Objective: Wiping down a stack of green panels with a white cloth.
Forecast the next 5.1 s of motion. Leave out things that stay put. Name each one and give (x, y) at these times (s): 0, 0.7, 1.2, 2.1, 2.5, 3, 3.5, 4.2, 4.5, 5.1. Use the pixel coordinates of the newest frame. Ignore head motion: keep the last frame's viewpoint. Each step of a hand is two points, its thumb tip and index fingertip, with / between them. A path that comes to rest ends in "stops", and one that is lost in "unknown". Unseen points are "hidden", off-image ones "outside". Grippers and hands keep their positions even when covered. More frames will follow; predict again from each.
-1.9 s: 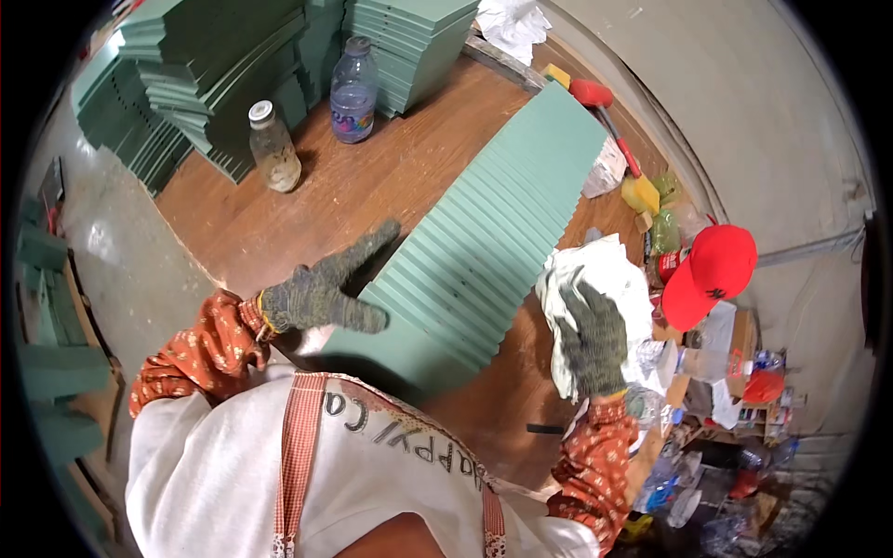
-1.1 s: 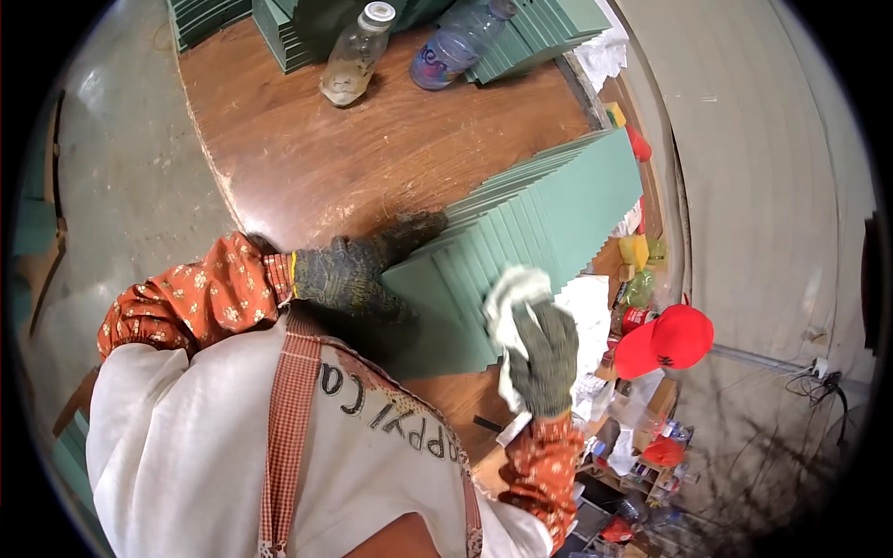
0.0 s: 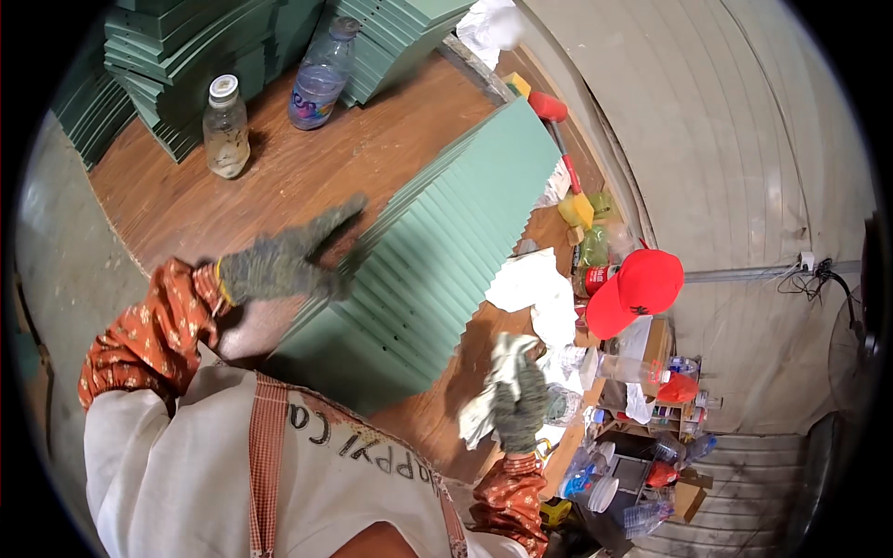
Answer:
white wiping cloth: (500, 384) (472, 202) (443, 160) (463, 230) (465, 242) (514, 336) (372, 219) (402, 226) (501, 366) (380, 283)
left hand: (342, 305)/(361, 203) (425, 236)/(431, 187) (432, 242)/(431, 190) (427, 248)/(439, 217) (439, 241)/(444, 186) (385, 234)/(387, 195) (380, 291)/(408, 263) (361, 348)/(376, 249) (353, 344)/(367, 248) (350, 340)/(366, 266)
right hand: (502, 382)/(507, 362) (475, 211)/(478, 185) (445, 173)/(449, 147) (465, 255)/(466, 219) (469, 264)/(470, 224) (516, 338)/(526, 313) (391, 248)/(379, 206) (424, 258)/(420, 225) (505, 358)/(514, 332) (382, 321)/(383, 278)

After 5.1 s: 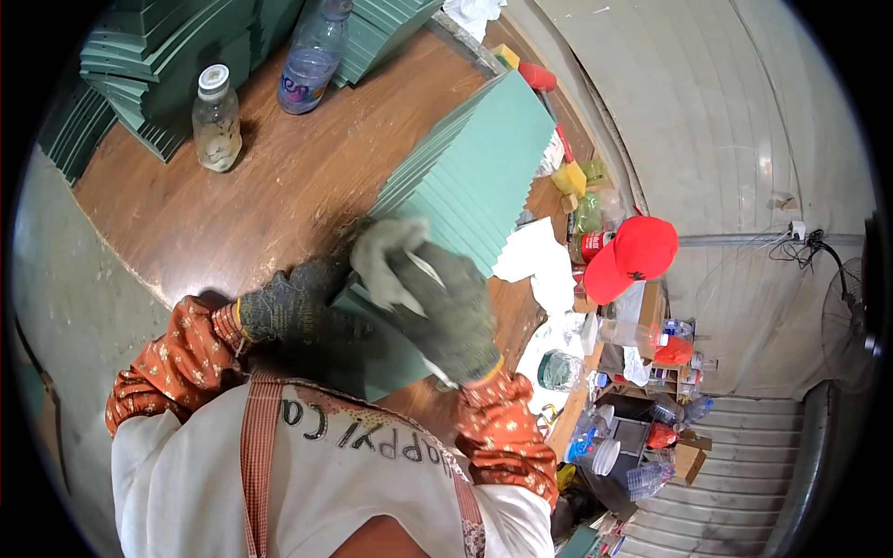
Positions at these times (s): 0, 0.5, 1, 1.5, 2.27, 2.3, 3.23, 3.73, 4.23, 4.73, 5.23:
white wiping cloth: (392, 265) (522, 246) (485, 183) (446, 135) (451, 119) (468, 129) (447, 297) (516, 252) (482, 109) (557, 191) (528, 113)
left hand: (364, 325)/(375, 249) (415, 219)/(427, 143) (435, 217)/(436, 154) (433, 221)/(431, 189) (426, 220)/(423, 149) (426, 220)/(422, 150) (412, 141)/(429, 116) (468, 122)/(458, 96) (450, 145)/(462, 118) (494, 120)/(473, 92) (510, 124)/(485, 81)
right hand: (397, 303)/(396, 260) (522, 250)/(541, 223) (481, 202)/(488, 177) (445, 150)/(450, 129) (463, 133)/(469, 118) (470, 139)/(476, 124) (437, 306)/(454, 279) (530, 248)/(545, 234) (483, 112)/(485, 97) (557, 189)/(558, 175) (526, 109)/(527, 99)

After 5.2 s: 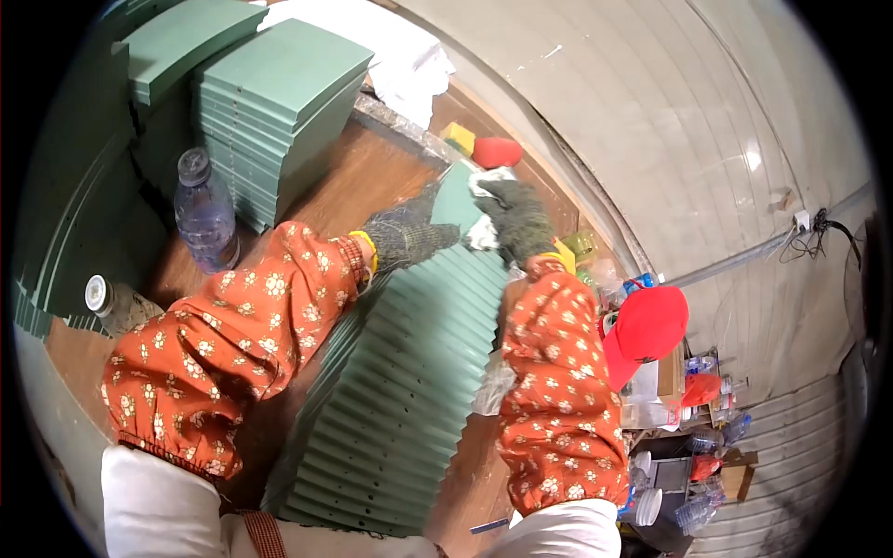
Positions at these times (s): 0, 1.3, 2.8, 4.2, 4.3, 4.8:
white wiping cloth: (486, 206) (479, 204) (496, 224) (493, 227) (488, 225) (485, 340)
right hand: (482, 204)/(482, 189) (481, 192)/(488, 181) (500, 209)/(516, 200) (498, 210)/(518, 204) (499, 210)/(519, 205) (490, 308)/(495, 279)

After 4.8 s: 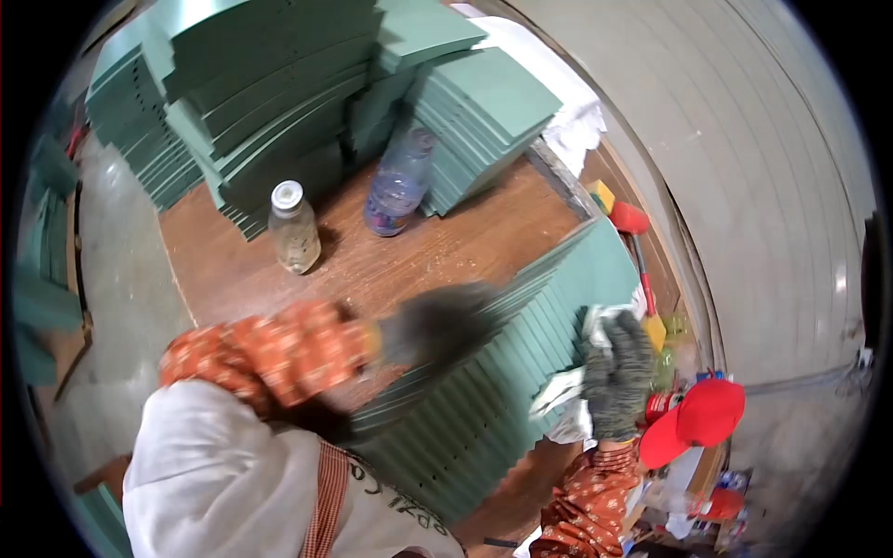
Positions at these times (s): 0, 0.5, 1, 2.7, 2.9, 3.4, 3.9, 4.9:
white wiping cloth: (582, 365) (565, 358) (557, 361) (631, 367) (634, 330) (621, 276) (625, 281) (642, 326)
small clear bottle with white cap: (294, 230) (291, 231) (509, 291) (313, 207) stops
left hand: (469, 315)/(475, 298) (314, 250)/(287, 211) (469, 293)/(501, 235) (326, 292)/(308, 249) (466, 291)/(471, 251) (593, 251)/(592, 237) stops
right hand: (594, 341)/(606, 319) (580, 344)/(587, 324) (572, 378)/(557, 351) (629, 368)/(640, 353) (653, 317)/(658, 305) (619, 272)/(620, 259) (623, 280)/(623, 269) (651, 319)/(656, 311)

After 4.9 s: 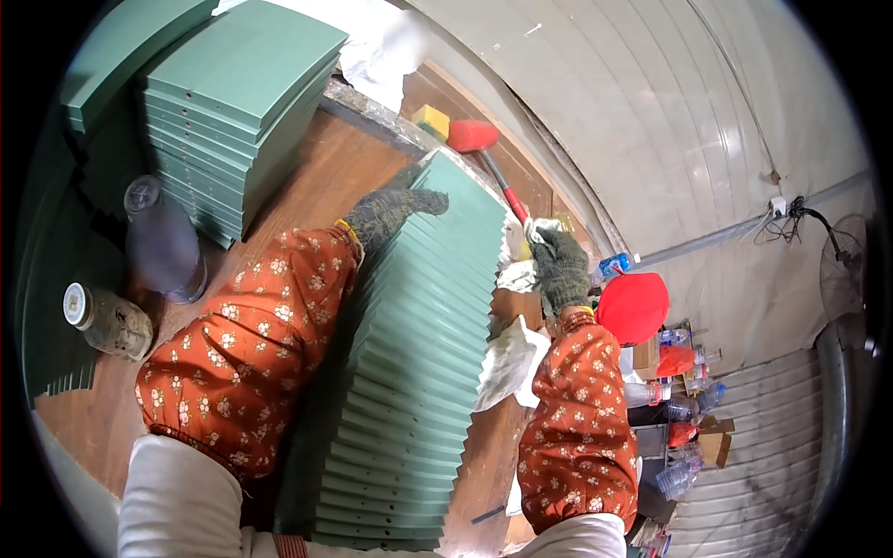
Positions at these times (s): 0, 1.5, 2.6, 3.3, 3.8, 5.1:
white wiping cloth: (527, 255) (510, 253) (496, 231) (451, 209) (472, 224) (504, 409)
right hand: (535, 245)/(538, 233) (517, 255)/(505, 232) (494, 260)/(481, 233) (454, 255)/(440, 224) (474, 267)/(462, 243) (511, 395)/(509, 365)

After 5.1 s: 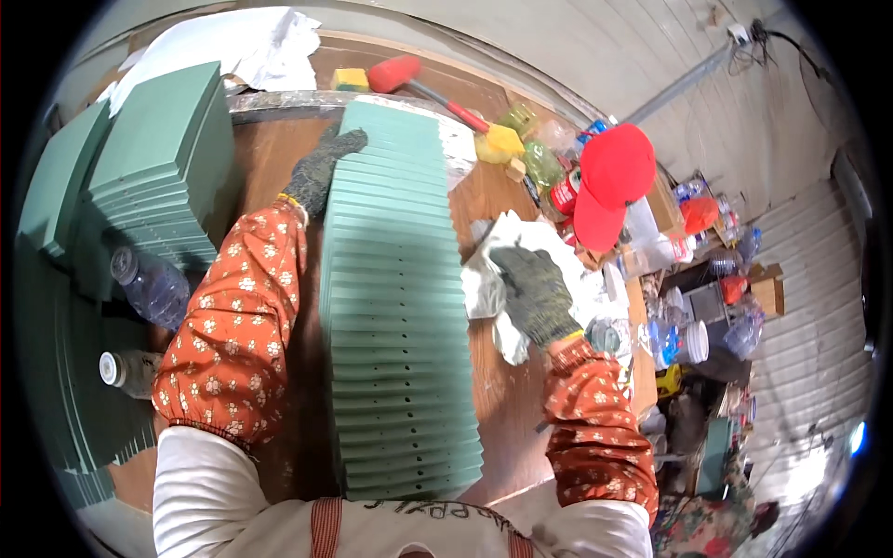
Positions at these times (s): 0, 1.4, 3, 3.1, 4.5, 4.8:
white wiping cloth: (502, 300) (487, 339) stops
thin metal scraper blade: (541, 425) (536, 413) (530, 335) (521, 304) (401, 129) (396, 128)
left hand: (353, 134)/(354, 127) (309, 112)/(295, 129) (354, 130)/(339, 132) (359, 128)/(344, 130) (360, 121)/(346, 118) (356, 122)/(336, 116)
right hand: (504, 284)/(487, 255) (529, 411)/(532, 387) (544, 348)/(537, 331) (542, 321)/(536, 302) (426, 138)/(413, 118) (420, 136)/(407, 116)

